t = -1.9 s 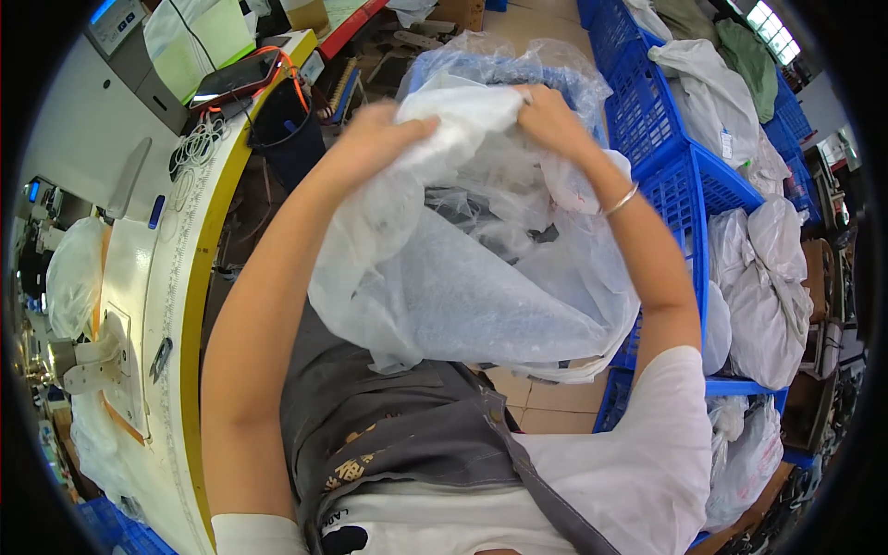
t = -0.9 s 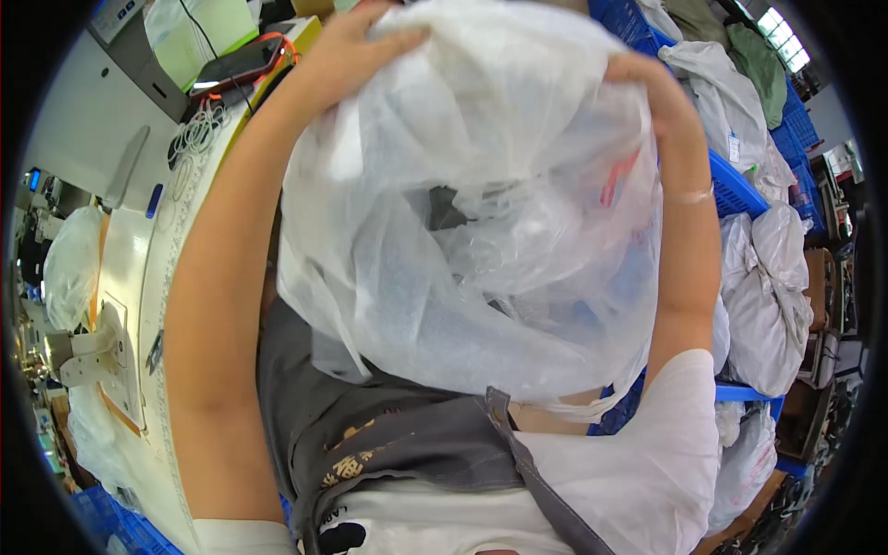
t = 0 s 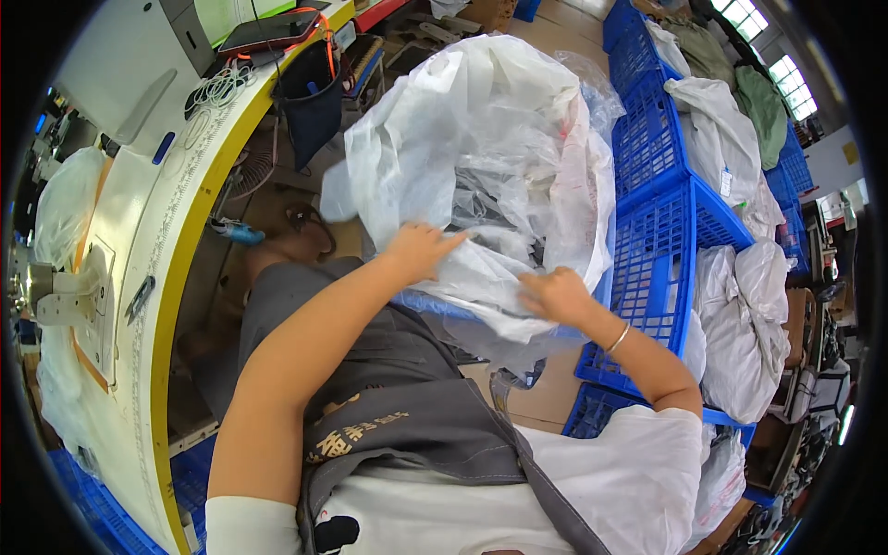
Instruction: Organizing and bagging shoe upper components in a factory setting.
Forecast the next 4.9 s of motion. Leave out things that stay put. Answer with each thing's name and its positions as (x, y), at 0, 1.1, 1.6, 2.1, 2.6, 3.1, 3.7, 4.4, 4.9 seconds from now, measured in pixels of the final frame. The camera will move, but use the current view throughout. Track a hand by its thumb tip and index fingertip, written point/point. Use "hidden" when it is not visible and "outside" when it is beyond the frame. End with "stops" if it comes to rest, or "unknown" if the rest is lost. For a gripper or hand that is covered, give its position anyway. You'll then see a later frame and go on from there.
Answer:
large white plastic sack: (475, 187) (466, 190) (446, 209) (446, 209) (446, 209) (446, 209) (468, 181) (470, 184) (437, 179)
clear bag of dark pieces with red mark: (534, 187) (560, 139) (633, 111) (485, 111) (431, 114) (518, 104) (531, 140) (498, 183) (498, 183)
clear bag of dark pieces with blue label: hidden hidden hidden hidden hidden hidden hidden (500, 183) (476, 120)
left hand: (441, 266)/(470, 236) (433, 277)/(430, 264) (476, 221)/(446, 178) (402, 154)/(427, 120) (361, 179)/(376, 139) (395, 179)/(398, 158) (437, 292)/(423, 253) (444, 282)/(434, 257) (424, 197)/(415, 151)
right hand: (521, 306)/(526, 283) (607, 135)/(601, 133) (730, 50)/(713, 28) outside outside outside (539, 183)/(550, 155) (540, 168)/(536, 162) (586, 93)/(577, 75)

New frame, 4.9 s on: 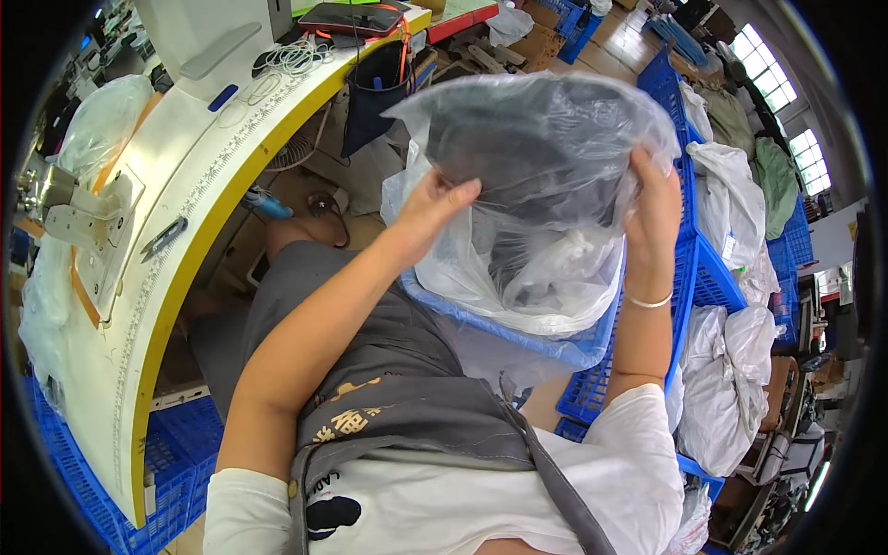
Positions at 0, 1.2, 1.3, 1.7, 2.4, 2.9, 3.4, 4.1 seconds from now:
clear bag of dark pieces with blue label: (538, 150) (262, 294) (301, 362) (283, 474) hidden (70, 416) (78, 441) (73, 432)
large clear plastic bag: hidden hidden hidden hidden (44, 398) (59, 379) (73, 363) (69, 355)
stack of black shoe uppers: hidden hidden hidden hidden (44, 398) (59, 377) (73, 361) (69, 353)
left hand: (487, 205)/(474, 164) (195, 373)/(182, 335) (188, 409)/(186, 395) (301, 461)/(202, 333) unknown
right hand: (630, 147)/(625, 131) (402, 346)/(396, 325) (398, 346)/(377, 332) (293, 425)/(237, 406) (76, 389)/(56, 368) (149, 347)/(135, 347) (105, 385)/(89, 386) (97, 385)/(91, 381)

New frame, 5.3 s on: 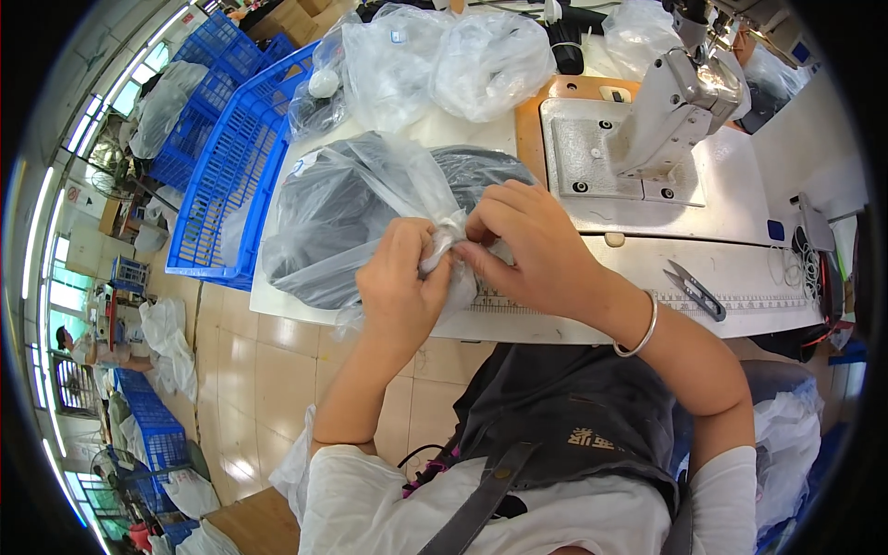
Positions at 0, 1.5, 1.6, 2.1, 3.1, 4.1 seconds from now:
clear bag of dark pieces with blue label: (347, 222) (325, 200) (269, 197) (315, 210) (291, 228) (291, 228)
large clear plastic bag: (479, 180) (413, 242) (424, 235) (458, 264) (540, 271) (540, 271)
stack of black shoe uppers: (479, 178) (412, 242) (425, 228) (449, 259) (517, 257) (517, 257)
white translucent bag of parts: (490, 65) (490, 65) (490, 65) (490, 65) (490, 65) (461, 17)
left hand: (441, 249)/(430, 240) (320, 186)/(317, 178) (191, 156)/(216, 147) (421, 195)/(422, 159) (400, 352)/(424, 246) (431, 14)/(420, 4)
right hand: (472, 252)/(489, 246) (462, 268)/(476, 183) (483, 282)/(475, 216) (574, 350)/(558, 331) (714, 305)/(709, 273) (752, 236)/(746, 212)

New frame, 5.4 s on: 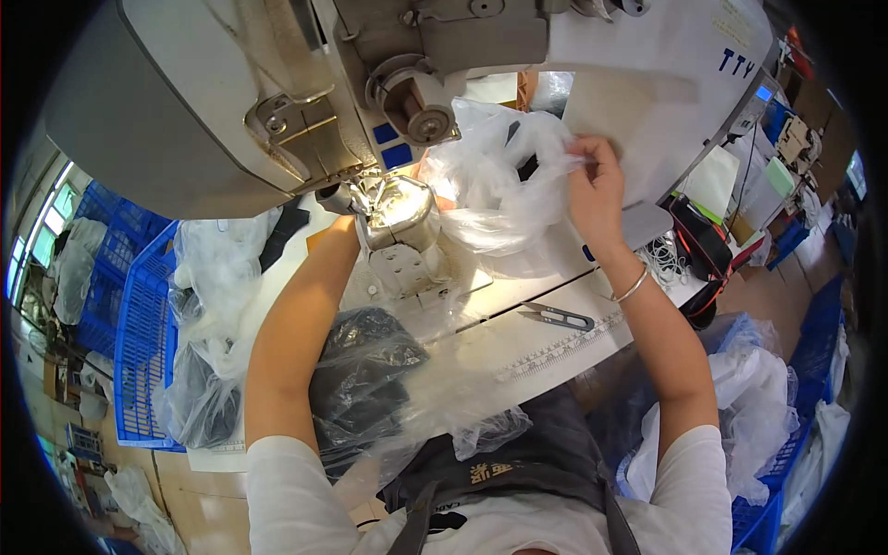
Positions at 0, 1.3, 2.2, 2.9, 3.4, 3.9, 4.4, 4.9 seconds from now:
large clear plastic bag: (382, 382) (382, 382) (382, 382) (382, 382) (382, 382) (365, 392) (373, 390) (380, 397)
stack of black shoe uppers: (358, 375) (358, 375) (358, 375) (358, 375) (358, 375) (348, 391) (356, 387) (361, 389)
white bag of small black tabs: (502, 180) (524, 214) (519, 198) (517, 250) (527, 256) (531, 272) stops
left hand: (473, 202)/(464, 127) (439, 225)/(458, 160) (369, 166)/(368, 142) (369, 292)/(360, 281) (472, 209)/(474, 203) (319, 377)/(310, 331) (287, 398)/(262, 378) (284, 380)/(286, 398)
right hand: (564, 173)/(564, 154) (613, 156)/(605, 151) (573, 152)/(582, 144) (539, 259)/(535, 216) (552, 289)/(534, 213) (565, 284)/(548, 251) (473, 372)/(469, 351) (448, 381)/(425, 340)

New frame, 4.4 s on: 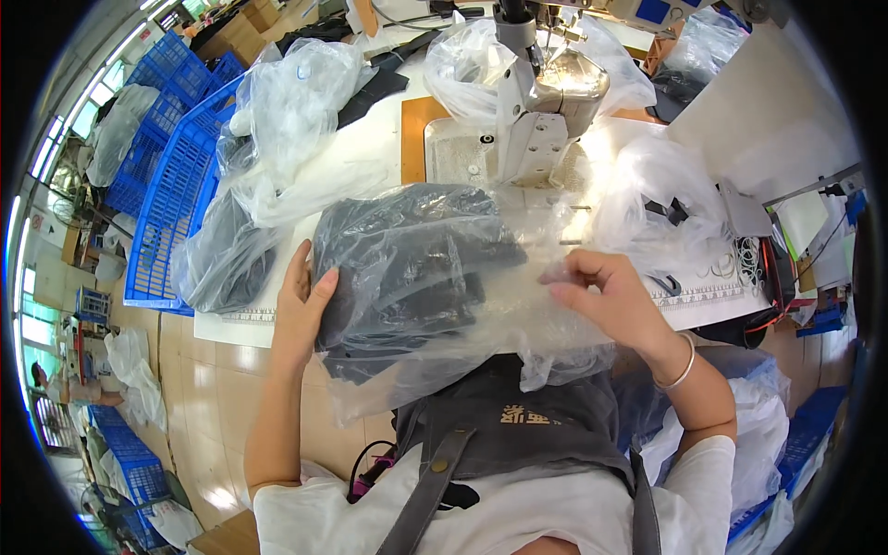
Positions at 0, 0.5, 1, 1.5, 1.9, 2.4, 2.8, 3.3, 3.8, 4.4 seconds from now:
large clear plastic bag: (430, 284) (431, 297) (422, 306) (458, 170) (330, 169) (260, 171) stops
stack of black shoe uppers: (405, 277) (394, 288) (389, 307) (393, 191) (428, 291) (510, 271) (475, 272) (444, 298) (445, 302) (433, 284)
single black shoe upper: hidden hidden hidden hidden hidden (511, 277) (494, 294) (475, 311) (586, 260) (471, 306)
left hand: (331, 271)/(304, 244) (332, 249)/(327, 271) (347, 237)/(350, 218) (272, 158)/(311, 182) (182, 149)/(179, 177) (207, 201)/(181, 174) (298, 275)/(394, 241) (423, 335)/(437, 295) (409, 307)/(440, 292) (345, 295)/(421, 278)
right hand: (559, 295)/(560, 271) (537, 295)/(523, 242) (466, 368)/(420, 287) (476, 241)/(480, 156) (503, 287)/(483, 255) (560, 285)/(543, 262) (553, 284)/(520, 245) (529, 293)/(540, 226) (645, 263)/(663, 218) (571, 288)/(557, 279)

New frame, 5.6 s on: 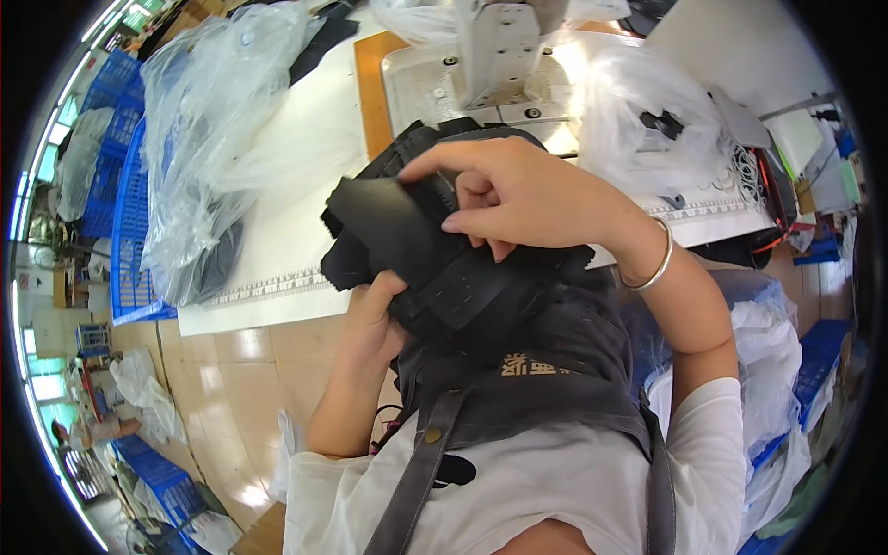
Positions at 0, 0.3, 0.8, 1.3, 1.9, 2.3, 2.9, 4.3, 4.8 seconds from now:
stack of black shoe uppers: (451, 243) (446, 251) (441, 233) (438, 229) (447, 220) (443, 207) (429, 189) (432, 174) (431, 223)
single black shoe upper: (479, 277) (468, 277) (480, 265) (645, 233) (576, 267) (550, 279) (521, 241) (525, 259) (622, 179)
thin stack of black shoe uppers: hidden hidden hidden hidden hidden hidden hidden (430, 158) (197, 313)
left hand: (400, 273)/(410, 242) (399, 267)/(414, 237) (408, 265)/(423, 238) (408, 276)/(417, 249) (430, 234)/(363, 160) (447, 216)/(395, 167) (431, 193)/(374, 142) (430, 168)/(406, 145) (150, 304)/(152, 238)
right hand: (460, 231)/(417, 185) (453, 224)/(410, 164) (456, 218)/(413, 165) (695, 180)/(696, 144) (612, 218)/(608, 186) (579, 236)/(569, 194) (572, 192)/(574, 171) (538, 216)/(566, 210) (635, 111)/(616, 97)

